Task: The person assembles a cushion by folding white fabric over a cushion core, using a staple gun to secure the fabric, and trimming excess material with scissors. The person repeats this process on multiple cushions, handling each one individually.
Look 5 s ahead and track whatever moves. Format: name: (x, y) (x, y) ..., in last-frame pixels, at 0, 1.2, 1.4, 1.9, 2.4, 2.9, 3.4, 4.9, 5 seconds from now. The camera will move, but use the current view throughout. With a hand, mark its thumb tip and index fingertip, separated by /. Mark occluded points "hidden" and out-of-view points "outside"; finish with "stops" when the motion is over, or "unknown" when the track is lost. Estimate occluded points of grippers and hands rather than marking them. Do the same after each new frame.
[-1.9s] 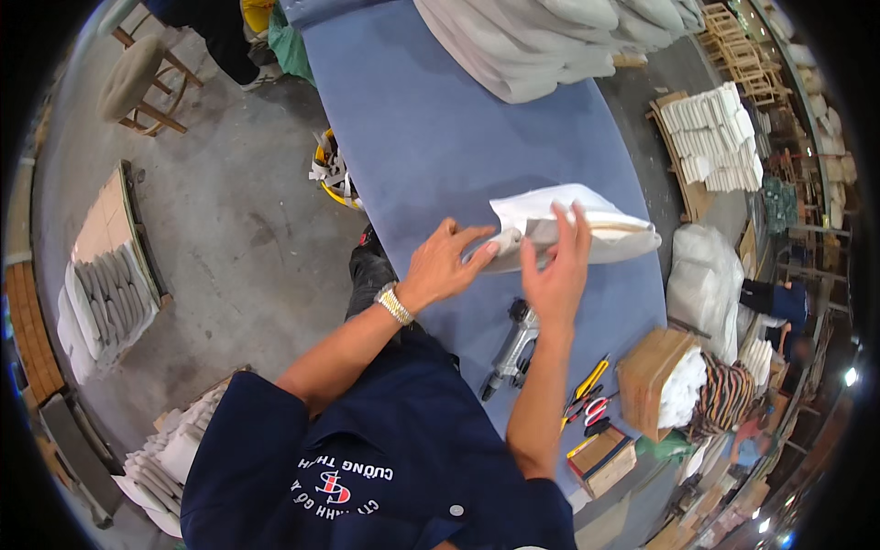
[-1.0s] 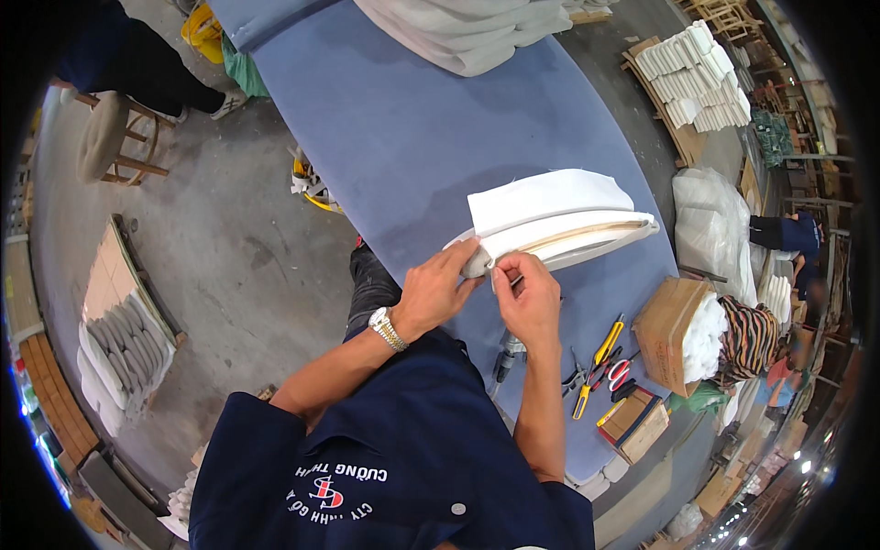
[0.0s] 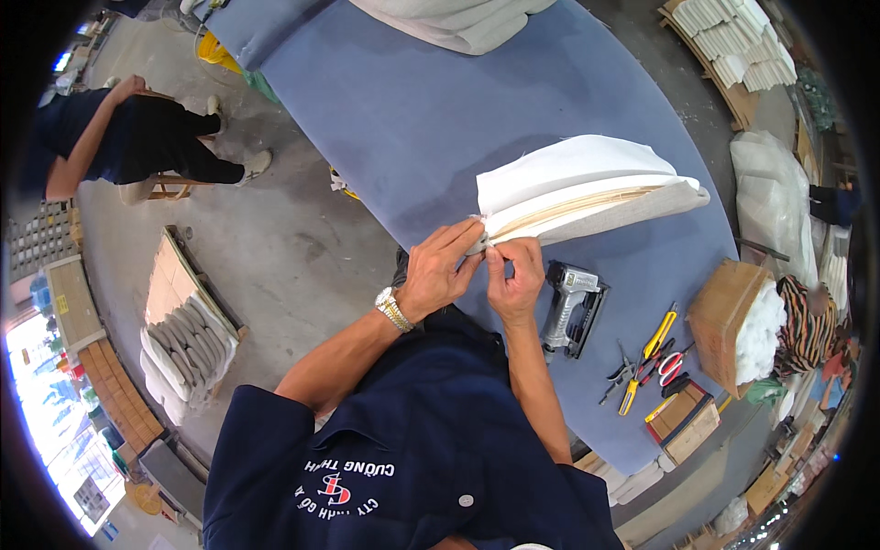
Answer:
light grey fabric-covered cushion: (588, 201) (589, 215) (588, 212) (576, 222) (577, 224) (581, 247) (580, 232) (502, 163) (545, 164)
silver pneumatic staple gun: (572, 308) (574, 302) (586, 309) (546, 324) (537, 324) (506, 351) (517, 326) (547, 323) (547, 323)
left hand: (477, 255)/(480, 223) (497, 260)/(483, 225) (500, 260)/(486, 225) (505, 273)/(495, 240) (497, 278)/(494, 247) (475, 304)/(490, 262) (476, 285)/(490, 247) (369, 63)/(417, 22) (447, 40)/(501, 10)
right hand: (487, 248)/(493, 249) (550, 313)/(585, 297) (568, 319)/(594, 304) (513, 347)/(532, 328) (510, 341)/(527, 311) (490, 358)/(511, 316) (497, 329)/(510, 312) (573, 345)/(585, 340) (597, 363)/(611, 361)

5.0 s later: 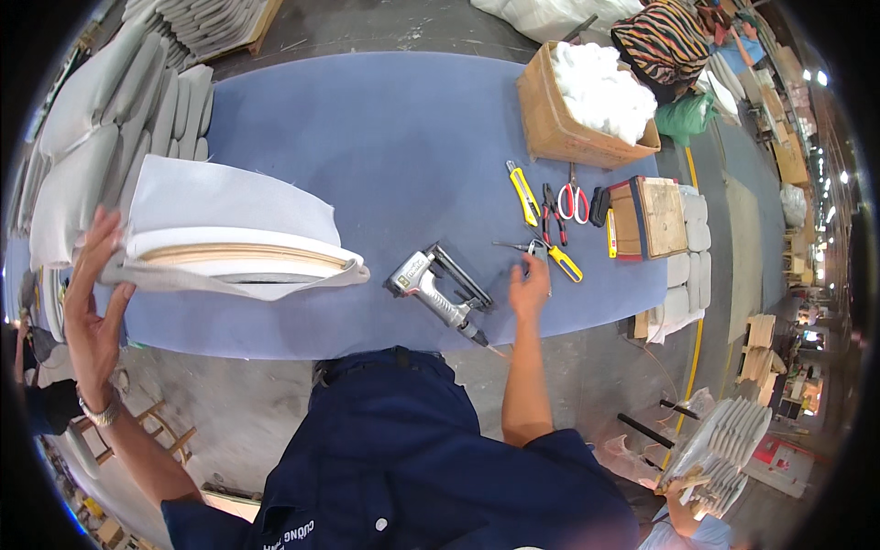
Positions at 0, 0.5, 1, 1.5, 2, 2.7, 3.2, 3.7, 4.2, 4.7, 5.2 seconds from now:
light grey fabric-covered cushion: (236, 252) (244, 234) (204, 232) (222, 233) (210, 250) (209, 260) (213, 259) (209, 268) (210, 276) stops
red and white handled scissors: (572, 198) (572, 198) (558, 201) (381, 254) (265, 303) (238, 316) (241, 329) (240, 334) (248, 342) (246, 343) (255, 338)
yellow-handled screwdriver: (562, 261) (555, 235) (479, 265) stops
left hand: (126, 281)/(123, 238) (145, 185)/(145, 145) (171, 228)/(139, 149) (172, 236)/(151, 151) (184, 265)/(150, 177) (194, 271)/(145, 192) (197, 266)/(177, 273) (184, 283)/(180, 292) (190, 300)/(181, 309) (190, 294)/(178, 301) (190, 305)/(179, 320)
right hand: (518, 271)/(526, 256) (546, 257)/(557, 242) (562, 205)/(574, 192) (375, 283)/(379, 230) (291, 317)/(291, 263) (268, 316)/(274, 275) (271, 332)/(280, 291) (272, 341)/(274, 291) (278, 341)/(273, 307) (273, 348)/(276, 304) (280, 346)/(274, 312)

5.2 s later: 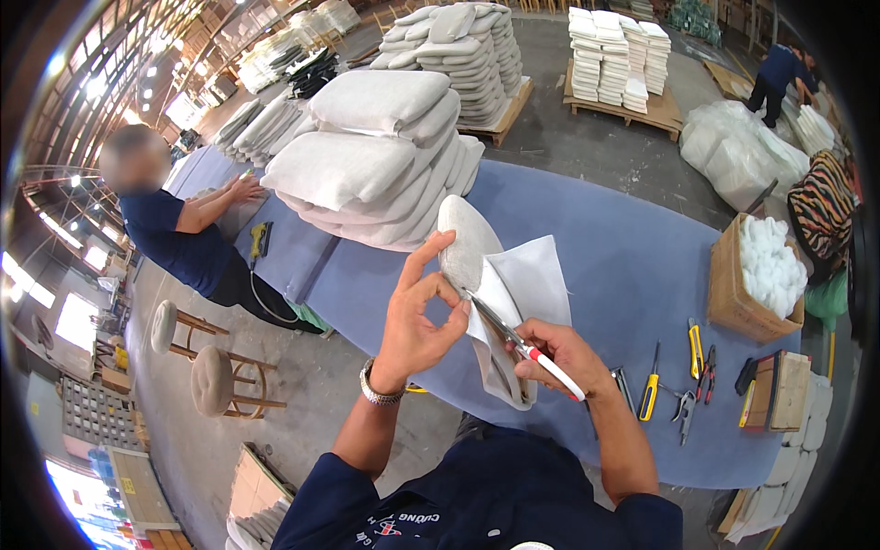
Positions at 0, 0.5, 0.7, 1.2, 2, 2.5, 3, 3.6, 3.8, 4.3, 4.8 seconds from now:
light grey fabric-covered cushion: (495, 298) (494, 295) (492, 294) (493, 295) (497, 290) (480, 299) (469, 304) stops
red and white handled scissors: (527, 348) (529, 340) (526, 336) (526, 342) (523, 356) (513, 347) (507, 341) (508, 338) (510, 339) (519, 340) (564, 358)
left hand: (465, 307)/(450, 311) (450, 304)/(437, 304) (449, 296)/(442, 292) (447, 302)/(442, 300) (509, 324)/(466, 307) (447, 312)/(434, 308) (427, 316)/(419, 303) (434, 324)/(433, 314) (437, 326)/(434, 316) (442, 329)/(437, 322) (433, 327)/(425, 320)
right hand: (509, 372)/(509, 351) (518, 361)/(516, 348) (515, 355)/(512, 344) (509, 361)/(510, 346) (502, 376)/(511, 350) (498, 366)/(503, 352) (492, 363)/(503, 347) (493, 361)/(499, 343) (491, 366)/(500, 341) (503, 373)/(512, 341) (540, 373)/(542, 337)

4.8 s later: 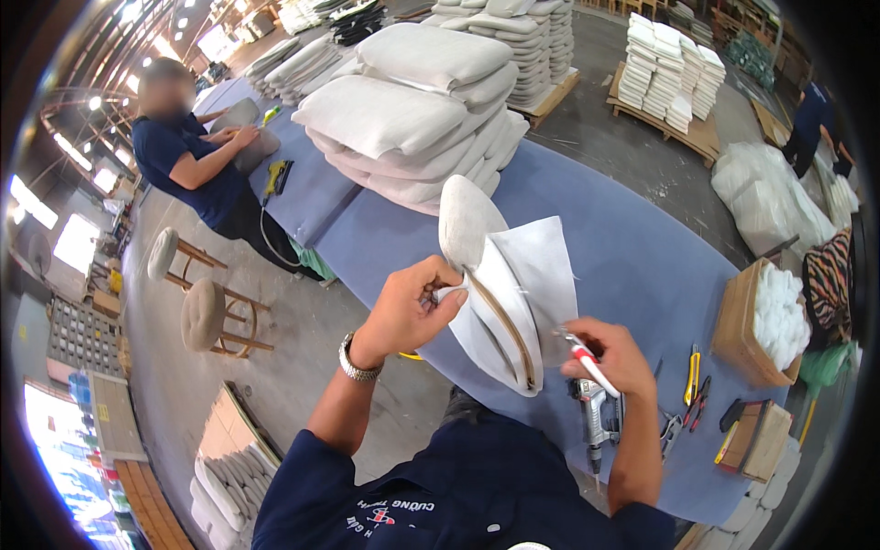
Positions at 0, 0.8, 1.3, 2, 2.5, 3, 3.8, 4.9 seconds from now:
light grey fabric-covered cushion: (498, 286) (453, 270) (443, 338) (450, 346) (450, 346) (462, 316) (484, 323) (478, 362)
red and white handled scissors: (583, 356) (635, 394) stops
left hand: (461, 298)/(454, 289) (356, 250)/(355, 248) (356, 341)/(351, 341) (365, 360)/(367, 365) (377, 312)/(386, 327) (384, 306)/(388, 294) (408, 330)/(414, 313) (382, 373)/(397, 394)
right hand: (556, 367)/(563, 330) outside/(550, 532) (273, 469)/(262, 375) (524, 286)/(478, 289) (550, 366)/(558, 371) (577, 326)/(580, 331) (524, 360)/(524, 363) (543, 339)/(572, 318)

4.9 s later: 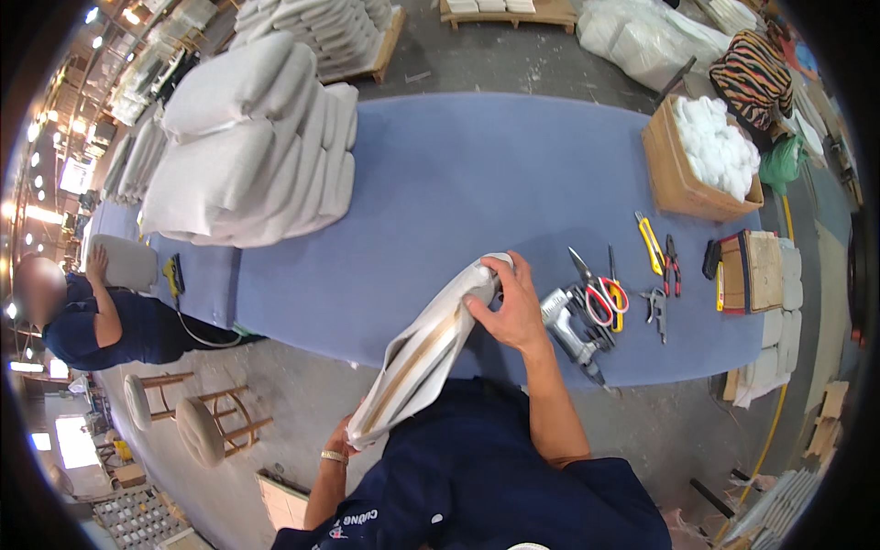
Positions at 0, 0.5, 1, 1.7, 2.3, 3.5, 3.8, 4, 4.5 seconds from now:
light grey fabric-covered cushion: (426, 346) (449, 348) (452, 346) (449, 353) (455, 338) (462, 327) (463, 325) (462, 321) (464, 334)
left hand: (356, 400)/(381, 409) (404, 356)/(397, 332) (482, 291)/(488, 277) (495, 332)/(508, 268) (499, 350)/(512, 298) (493, 356)/(508, 290) (490, 346)/(505, 284) (487, 333)/(506, 281) (486, 317)/(504, 281)
right hand: (468, 300)/(487, 261) (503, 316)/(513, 295) (515, 309)/(517, 310) (516, 327)/(517, 330) (540, 275)/(511, 294) (514, 302)/(525, 289) (508, 303)/(531, 287) (496, 310)/(524, 284) (506, 317)/(515, 314)

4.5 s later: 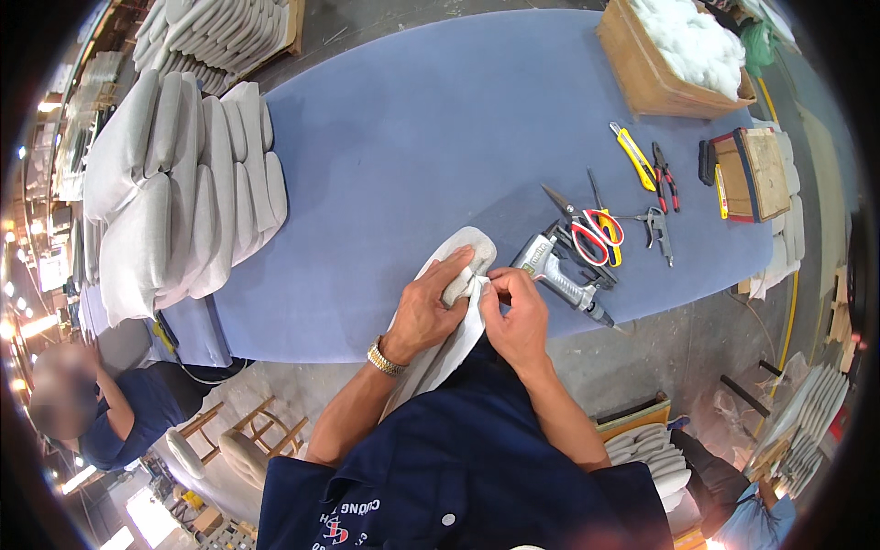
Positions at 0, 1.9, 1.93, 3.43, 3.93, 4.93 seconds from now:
light grey fabric-covered cushion: (440, 323) (435, 339) (435, 340) (427, 327) (417, 338) (408, 342)
left hand: (461, 294)/(470, 249) (469, 269)/(478, 254) (469, 271)/(478, 255) (450, 266)/(460, 256) (463, 303)/(459, 235) (445, 299)/(427, 249)
right hand: (483, 290)/(492, 284) (498, 287)/(505, 291) (498, 288)/(505, 292) (480, 275)/(488, 277) (474, 271)/(480, 274) (467, 267)/(457, 273)

